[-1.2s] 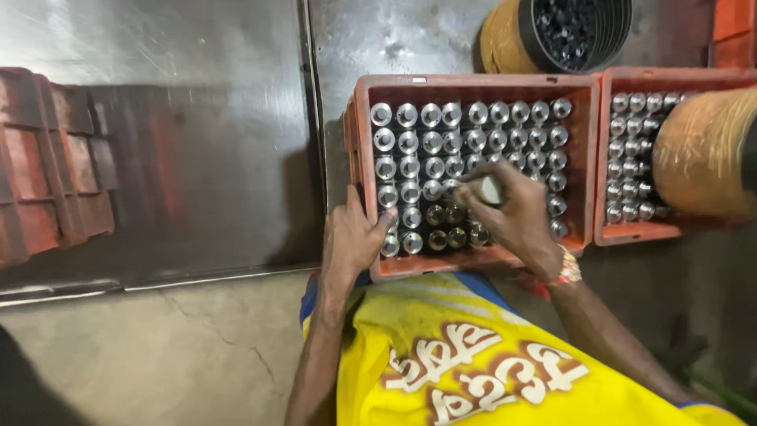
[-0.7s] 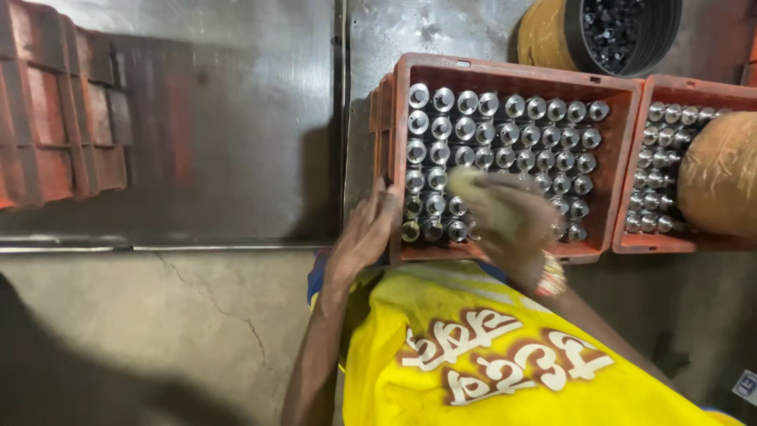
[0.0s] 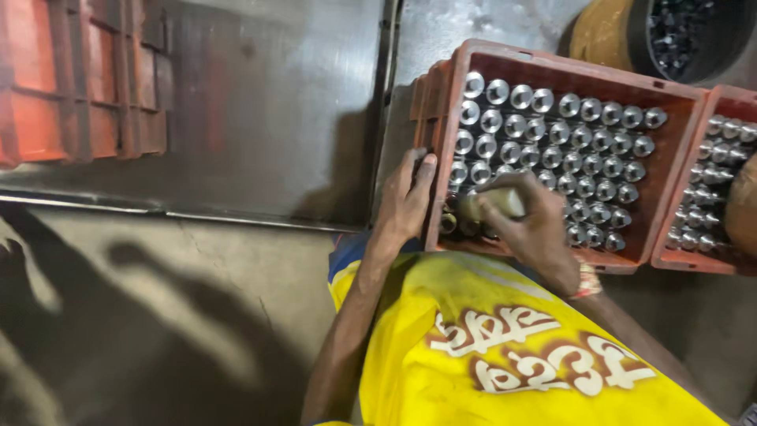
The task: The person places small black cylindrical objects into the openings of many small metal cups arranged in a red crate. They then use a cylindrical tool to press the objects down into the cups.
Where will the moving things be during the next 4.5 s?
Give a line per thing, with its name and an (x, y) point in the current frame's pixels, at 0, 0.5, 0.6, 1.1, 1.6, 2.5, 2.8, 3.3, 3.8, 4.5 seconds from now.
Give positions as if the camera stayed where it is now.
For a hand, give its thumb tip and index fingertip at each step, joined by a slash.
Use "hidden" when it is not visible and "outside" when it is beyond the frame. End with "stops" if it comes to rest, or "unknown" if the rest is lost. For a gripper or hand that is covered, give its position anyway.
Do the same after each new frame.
pale cylindrical pressing tool: (492, 205) (615, 231) (529, 221) (672, 238) (651, 236) (665, 236) (655, 240) (674, 281) (687, 276) (632, 275)
left hand: (433, 163)/(425, 151) (461, 149)/(430, 122) (460, 153)/(428, 130) (456, 153)/(425, 132) (455, 152)/(426, 134) (449, 158)/(418, 141) (446, 159)/(414, 145) (445, 158)/(413, 143) (448, 158)/(415, 144) (451, 156)/(419, 137)
right hand: (491, 209)/(504, 188) (521, 219)/(542, 190) (519, 232)/(537, 200) (679, 221)/(711, 211) (626, 225)/(643, 217) (666, 220)/(684, 215) (644, 235)/(664, 225) (640, 260)/(660, 253) (645, 255)/(665, 251) (614, 250)/(643, 249)

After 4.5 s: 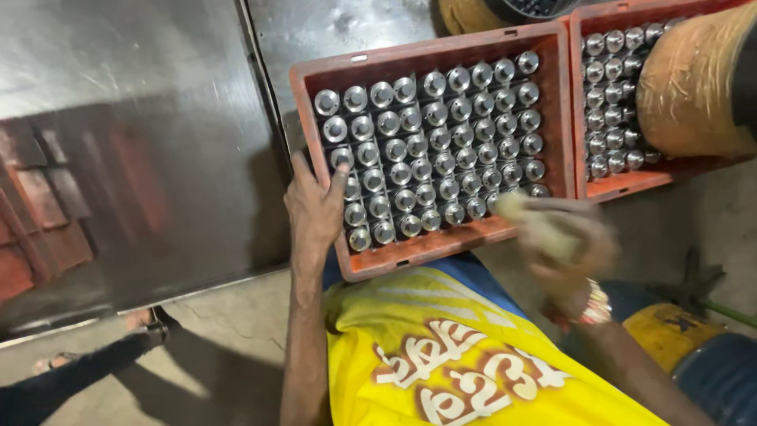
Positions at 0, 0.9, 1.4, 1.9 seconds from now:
pale cylindrical pressing tool: (538, 227) (508, 217) (472, 239) (441, 234)
right hand: (514, 208)/(539, 197) (482, 218)/(506, 187) (437, 242)/(451, 209) (427, 249)/(426, 225)

